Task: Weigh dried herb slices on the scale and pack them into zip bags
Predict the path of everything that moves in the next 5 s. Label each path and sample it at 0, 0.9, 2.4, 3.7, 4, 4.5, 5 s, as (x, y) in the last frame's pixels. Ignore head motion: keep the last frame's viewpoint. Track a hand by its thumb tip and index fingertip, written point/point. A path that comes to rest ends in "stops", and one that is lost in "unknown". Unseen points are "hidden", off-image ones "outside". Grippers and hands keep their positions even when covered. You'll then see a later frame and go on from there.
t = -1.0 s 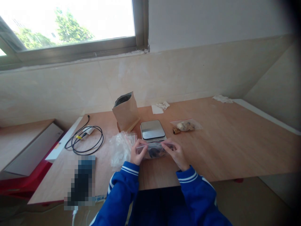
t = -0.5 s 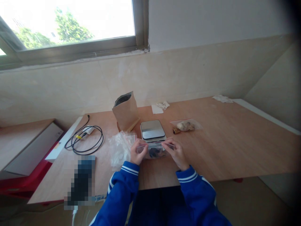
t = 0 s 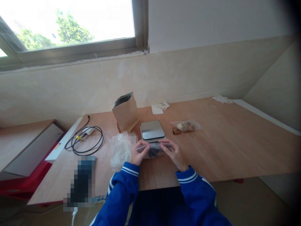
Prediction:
clear zip bag of herb slices: (155, 150) (154, 152) (153, 154) (189, 132) (195, 133) (199, 134) (199, 134)
small brown herb slice: (176, 132) (176, 132) (176, 132) (176, 132) (176, 132) (175, 130) (154, 129)
left hand: (150, 147)/(148, 147) (151, 148)/(150, 147) (154, 149)/(151, 150) (147, 145)/(155, 152) (139, 145)/(146, 147) (129, 129)/(109, 124) (125, 130)/(119, 125)
right hand: (162, 146)/(159, 143) (160, 148)/(160, 150) (155, 150)/(154, 150) (201, 122)/(198, 126) (205, 122)/(209, 118) (176, 130)/(171, 128) (158, 133)/(155, 130)

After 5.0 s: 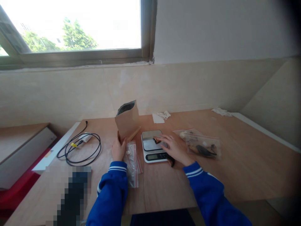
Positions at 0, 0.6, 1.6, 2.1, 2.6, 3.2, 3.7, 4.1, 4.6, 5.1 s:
brown paper pouch with red label: (128, 121) (131, 124) (141, 136) (140, 135) (140, 137) (139, 136) (141, 138) (140, 137) stops
dark curved herb slice: (172, 162) (170, 151) hidden hidden hidden hidden hidden hidden hidden hidden
large tan herb slice: hidden hidden hidden hidden hidden hidden hidden hidden (168, 146) (160, 142)
left hand: (126, 139)/(120, 133) (125, 140)/(121, 134) (125, 142)/(125, 137) stops
right hand: (162, 144)/(157, 140) (169, 154)/(171, 150) (153, 140)/(147, 138) (144, 139)/(137, 132) unknown

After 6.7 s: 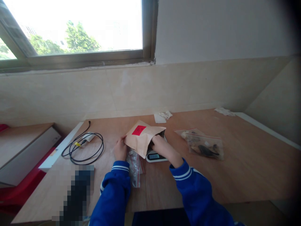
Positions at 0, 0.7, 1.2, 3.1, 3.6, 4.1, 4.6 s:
brown paper pouch with red label: (142, 137) (133, 124) (133, 124) (128, 121) (132, 122) stops
clear zip bag with red seal line: hidden hidden hidden hidden hidden (126, 158) (128, 150)
left hand: (126, 142)/(126, 136) (126, 141)/(123, 137) (127, 141)/(124, 136) (125, 140)/(123, 138) (110, 146)/(112, 144) (129, 163)/(126, 156) (136, 165)/(132, 154)

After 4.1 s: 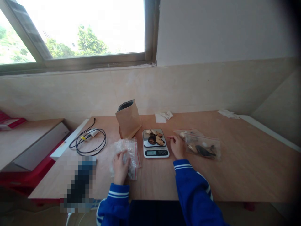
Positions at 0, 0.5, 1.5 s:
clear zip bag with red seal line: (125, 153) (126, 145) (135, 135)
left hand: (128, 157)/(126, 151) (133, 158)/(130, 148) (133, 141)/(131, 134)
right hand: (173, 140)/(168, 138) (169, 146)/(166, 143) (176, 157)/(171, 157)

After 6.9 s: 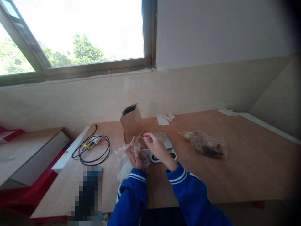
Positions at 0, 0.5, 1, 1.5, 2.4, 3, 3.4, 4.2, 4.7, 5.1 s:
clear zip bag with red seal line: (140, 153) (141, 152) (148, 150) (156, 157) (163, 164) (166, 167) (166, 165) (168, 164) stops
left hand: (136, 150)/(133, 146) (133, 151)/(130, 147) (133, 151)/(131, 144) (139, 149)/(144, 150) (148, 152)/(150, 153) (150, 154)/(152, 155) (151, 154)/(154, 154) (152, 155)/(152, 152) (151, 154)/(151, 154) (151, 154)/(151, 154)
right hand: (144, 138)/(143, 136) (145, 152)/(148, 144) (158, 143)/(152, 142) (170, 147)/(165, 148) (180, 155)/(174, 155) (182, 154)/(177, 155) (183, 153)/(178, 153) (184, 157)/(182, 156) (187, 155)/(184, 154) (188, 155)/(186, 155)

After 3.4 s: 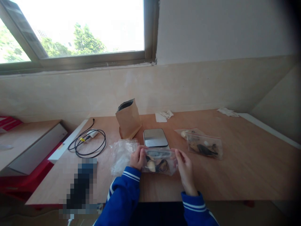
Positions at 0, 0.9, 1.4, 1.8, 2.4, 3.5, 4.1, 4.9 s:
clear zip bag with red seal line: (159, 161) (161, 161) (161, 160) (161, 159) (161, 159) (156, 152) (147, 145) (148, 145)
left hand: (144, 150)/(148, 150) (146, 151)/(147, 148) (145, 151)/(146, 151) (145, 151)/(145, 151) (145, 151)/(145, 152) (145, 151)/(141, 142) (146, 153)/(145, 142) (149, 152)/(143, 141)
right hand: (177, 151)/(172, 150) (177, 155)/(176, 153) (180, 153)/(178, 152) (181, 153)/(180, 152) (181, 153)/(180, 152) (174, 152)/(172, 151) (162, 155)/(161, 154) (162, 155)/(163, 153)

